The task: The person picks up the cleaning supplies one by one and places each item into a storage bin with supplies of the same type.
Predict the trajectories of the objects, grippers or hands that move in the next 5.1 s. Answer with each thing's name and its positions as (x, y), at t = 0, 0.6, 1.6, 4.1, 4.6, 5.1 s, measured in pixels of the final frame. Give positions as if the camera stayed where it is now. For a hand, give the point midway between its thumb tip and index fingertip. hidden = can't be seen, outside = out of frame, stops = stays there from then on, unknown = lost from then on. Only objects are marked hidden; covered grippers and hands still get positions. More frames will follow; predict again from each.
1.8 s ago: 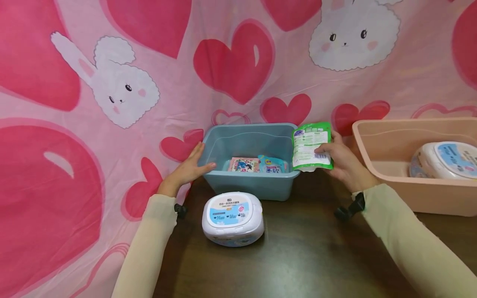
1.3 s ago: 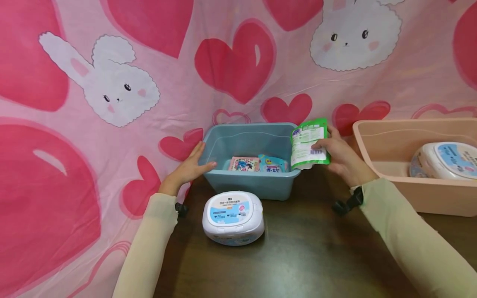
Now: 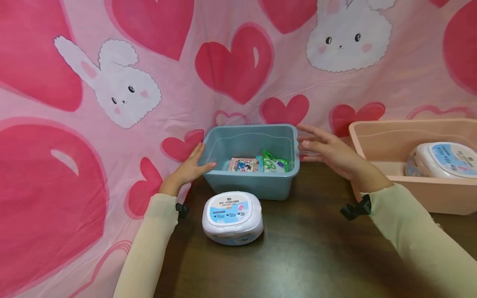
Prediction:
left hand: (209, 154) (208, 154) (208, 154) (208, 154) (195, 165) (206, 218)
right hand: (300, 133) (301, 142) (342, 137) unknown

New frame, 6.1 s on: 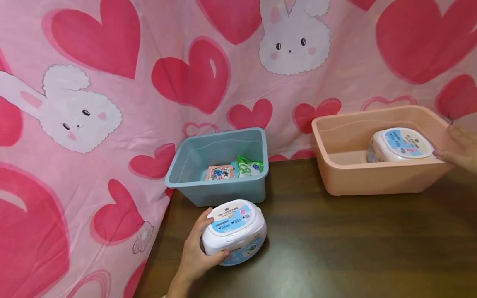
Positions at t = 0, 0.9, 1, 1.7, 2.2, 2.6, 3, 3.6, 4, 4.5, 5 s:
white plastic tub with blue label: (234, 232) (277, 214) (281, 209) (299, 175) (320, 154) (336, 141) (344, 139) (351, 132) (353, 123) (357, 132) hidden
left hand: (221, 237) (260, 221) (264, 216) (281, 183) (306, 162) (332, 146) (339, 147) (354, 141) (362, 130) (367, 137) unknown

